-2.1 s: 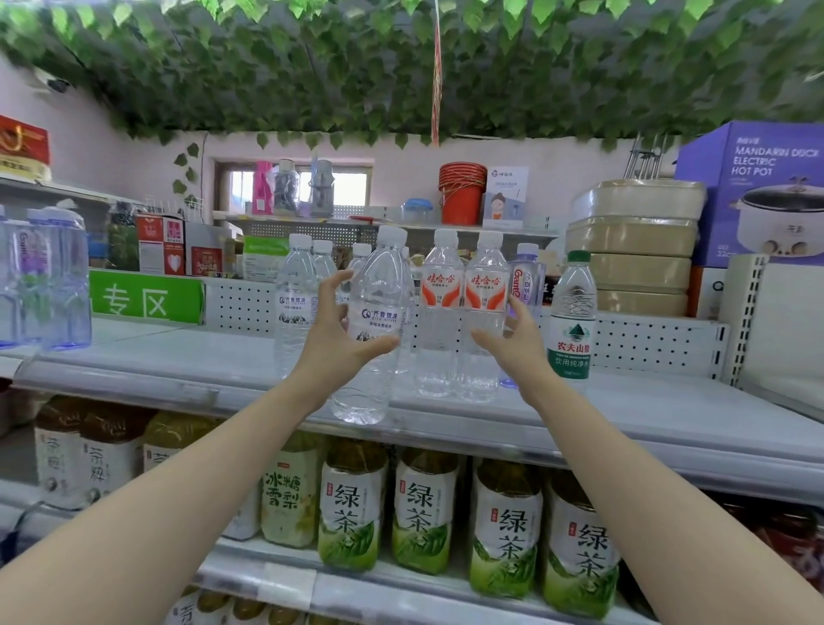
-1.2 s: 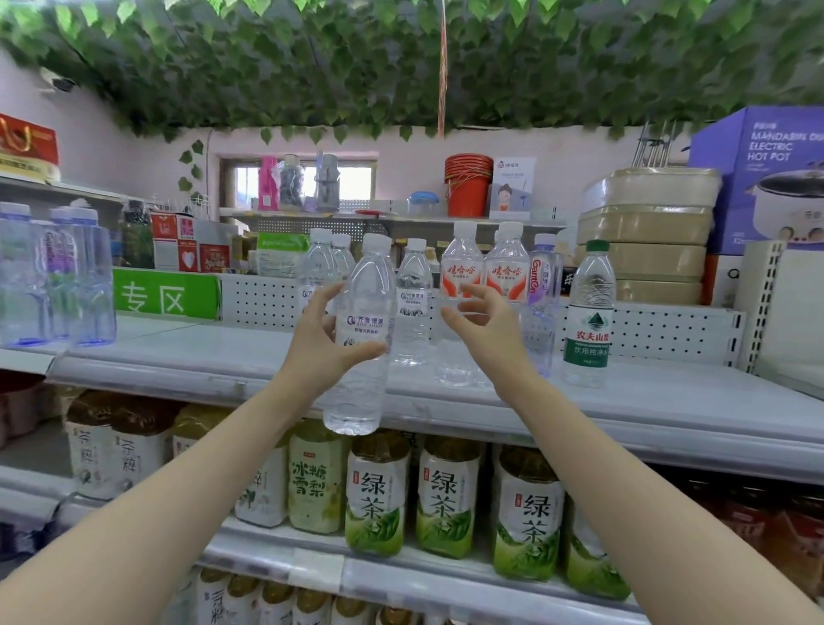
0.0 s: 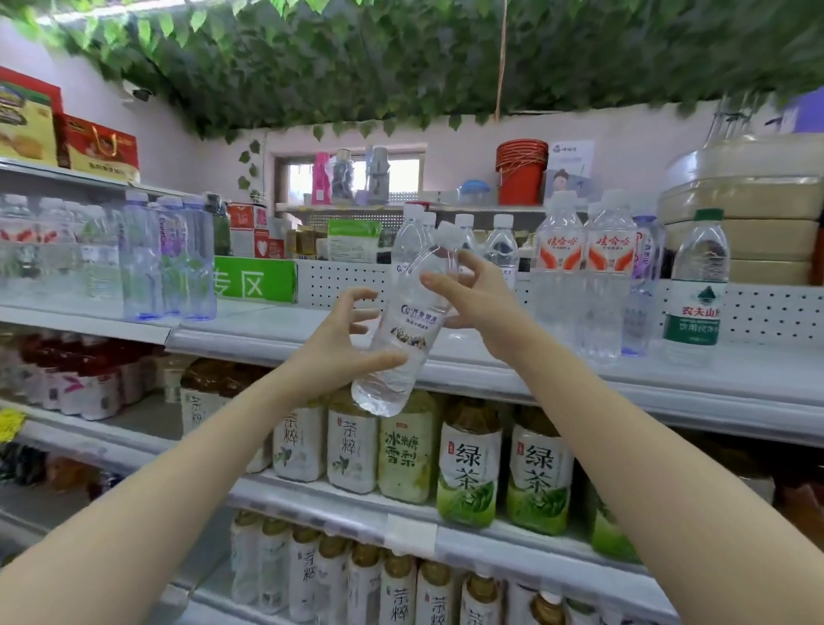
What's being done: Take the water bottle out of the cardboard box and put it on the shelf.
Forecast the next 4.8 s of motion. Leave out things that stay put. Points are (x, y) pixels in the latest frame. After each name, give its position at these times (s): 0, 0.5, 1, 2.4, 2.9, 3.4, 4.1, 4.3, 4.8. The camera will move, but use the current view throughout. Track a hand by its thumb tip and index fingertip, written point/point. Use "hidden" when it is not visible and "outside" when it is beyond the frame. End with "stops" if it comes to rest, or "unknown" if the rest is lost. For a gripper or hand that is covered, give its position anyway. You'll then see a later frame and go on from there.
clear water bottle with white label: (408, 322) (435, 261) (436, 277) (451, 288) hidden hidden hidden hidden hidden
left hand: (409, 354)/(381, 294) (350, 297)/(341, 268) (354, 286)/(349, 267) (389, 577)/(386, 528) outside outside outside outside outside
right hand: (420, 278)/(433, 257) (448, 218)/(472, 201) (442, 240)/(464, 223) (555, 619)/(544, 548) outside outside outside outside outside

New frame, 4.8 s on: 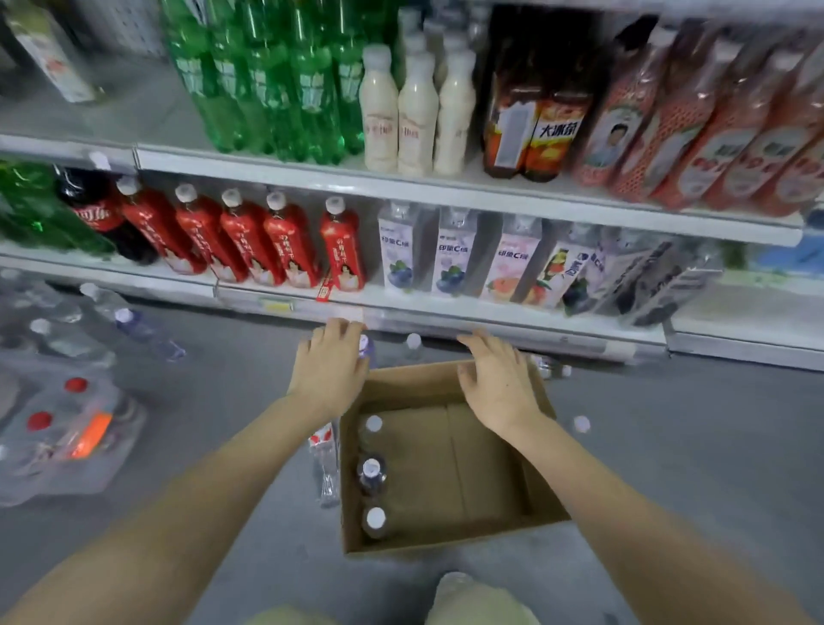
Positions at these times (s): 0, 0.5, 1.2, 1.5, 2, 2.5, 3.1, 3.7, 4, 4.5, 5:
clear water bottle with white label: (373, 434) (373, 434) (372, 434) (377, 435) (405, 426) (416, 429) (439, 362) hidden hidden hidden hidden
purple-tinted Ganten water bottle: (372, 475) (372, 475) (372, 475) (372, 475) (375, 477) (378, 468) (366, 379) hidden hidden hidden hidden
left hand: (363, 352)/(361, 327) (357, 412)/(354, 392) (357, 453)/(356, 438) (353, 460)/(351, 446) (377, 468)/(373, 455) (373, 452)/(382, 433) (374, 339)/(362, 328) unknown
right hand: (464, 360)/(459, 331) (418, 414)/(415, 388) (372, 432)/(369, 415) (381, 429)/(380, 419) (409, 411)/(411, 400) (421, 409)/(423, 396) (450, 336)/(451, 321) unknown

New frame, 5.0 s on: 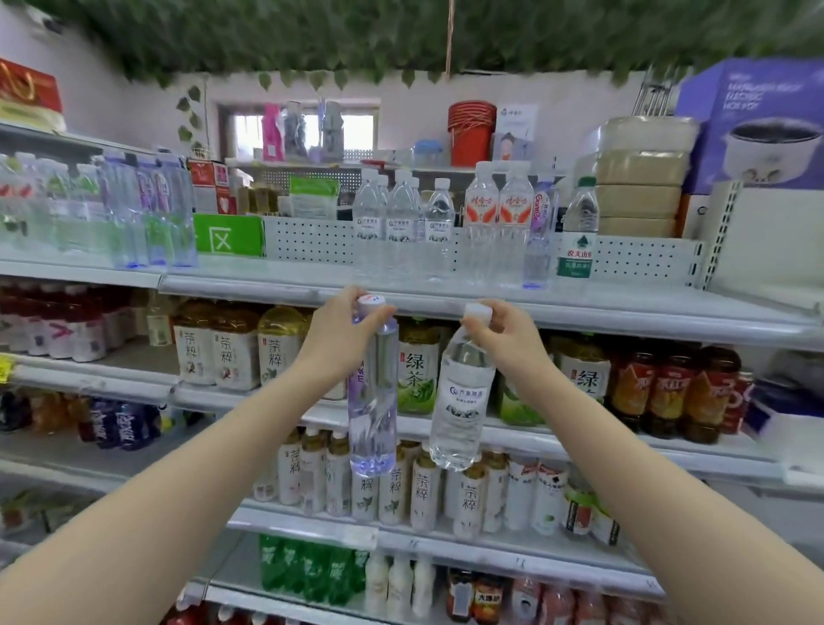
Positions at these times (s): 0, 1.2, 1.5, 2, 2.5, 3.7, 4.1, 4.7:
clear water bottle with white label: (463, 390) (442, 267) (435, 247) (427, 220) (439, 231) stops
purple-tinted Ganten water bottle: (373, 389) (363, 285) (367, 268) (357, 247) (361, 245) (369, 257) (378, 273) (408, 298)
left hand: (392, 302)/(379, 302) (390, 207)/(373, 228) (389, 189)/(371, 216) (371, 164)/(354, 150) (375, 161)/(359, 153) (388, 176)/(370, 169) (400, 187)/(381, 182) (435, 204)/(411, 202)
right hand: (463, 315)/(463, 306) (443, 193)/(440, 189) (434, 170)/(431, 168) (422, 147)/(420, 145) (430, 169)/(429, 169) (430, 207)/(437, 175) (429, 245)/(432, 213) (430, 332)/(435, 297)

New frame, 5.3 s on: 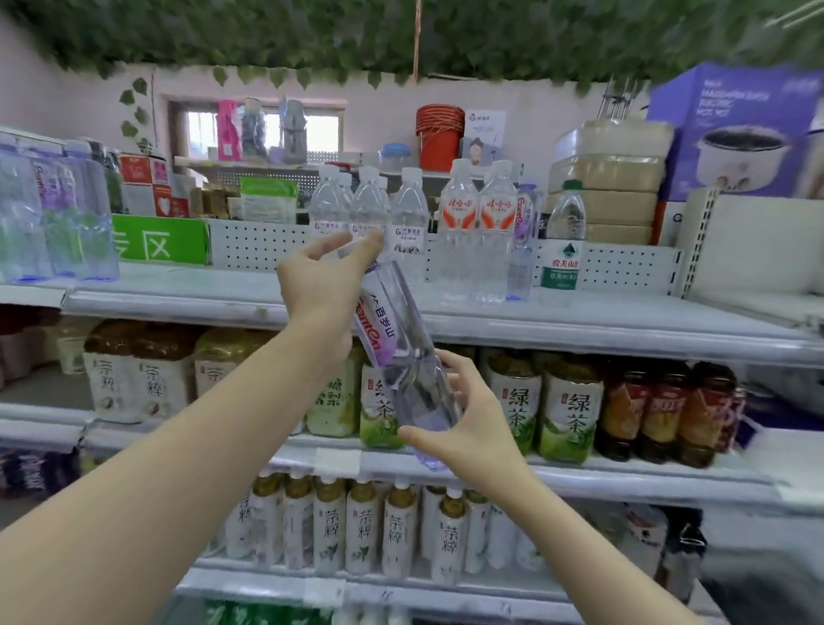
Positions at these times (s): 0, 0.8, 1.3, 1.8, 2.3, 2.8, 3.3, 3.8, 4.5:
purple-tinted Ganten water bottle: (404, 357) (547, 246) (568, 205) (526, 237) (524, 241) (530, 247) (530, 247) (530, 247) hidden
left hand: (381, 222)/(354, 229) (455, 255)/(438, 249) (482, 292)/(469, 274) (480, 290)/(473, 277) (477, 292)/(471, 278) (447, 327)/(440, 310) (400, 429)/(399, 401) (361, 576)/(361, 539) outside
right hand: (399, 432)/(424, 353) (521, 315)/(567, 259) (549, 262)/(583, 225) (513, 279)/(540, 248) (513, 284)/(540, 251) (527, 305)/(548, 268) (510, 448)/(518, 402) (497, 597)/(490, 542) outside

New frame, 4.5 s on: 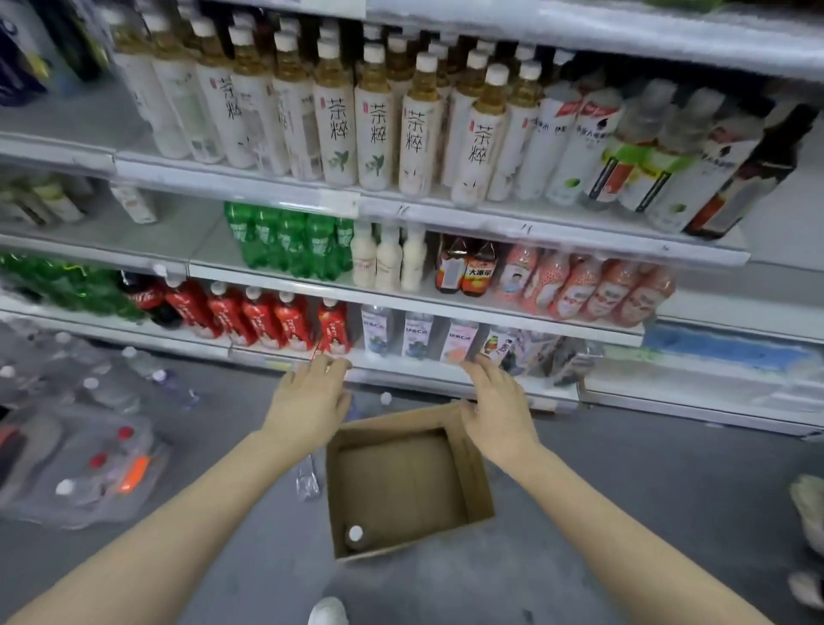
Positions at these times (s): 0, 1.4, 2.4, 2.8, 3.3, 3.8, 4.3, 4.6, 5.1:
clear Wahaha water bottle with red label: (355, 536) (355, 537) (369, 499) (368, 476) (383, 459) (383, 371) outside hidden hidden
left hand: (346, 387)/(347, 357) (333, 504)/(333, 489) (331, 488)/(331, 474) (328, 463)/(328, 448) (334, 444)/(335, 427) (299, 337)/(299, 312) outside outside outside
right hand: (467, 394)/(462, 355) (361, 537)/(351, 519) (368, 493)/(367, 480) (373, 461)/(371, 446) (390, 436)/(388, 419) (401, 325)/(401, 306) outside unknown

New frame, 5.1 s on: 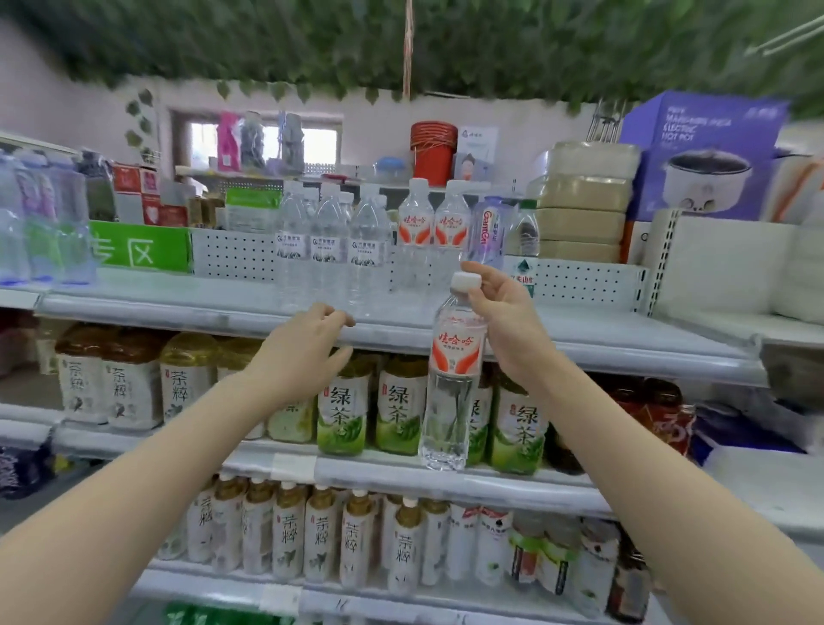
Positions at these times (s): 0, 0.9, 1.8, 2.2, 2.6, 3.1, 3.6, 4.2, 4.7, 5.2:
clear Wahaha water bottle with red label: (453, 375) (474, 227) (419, 238) stops
left hand: (354, 338)/(355, 312) (372, 284)/(370, 263) (357, 271)/(358, 253) (356, 275)/(355, 256) (353, 289)/(353, 270) (345, 298)/(345, 279) (339, 296)/(339, 278) (338, 302)/(338, 285) (328, 302)/(328, 285) (326, 298)/(327, 279)
right hand: (464, 285)/(459, 265) (484, 148)/(476, 137) (425, 177)/(416, 167) (418, 215)/(428, 173) (410, 285)/(426, 228) (398, 300)/(422, 237) (395, 299)/(415, 239) (388, 298)/(406, 238) (393, 297)/(411, 238) (389, 299)/(413, 241)

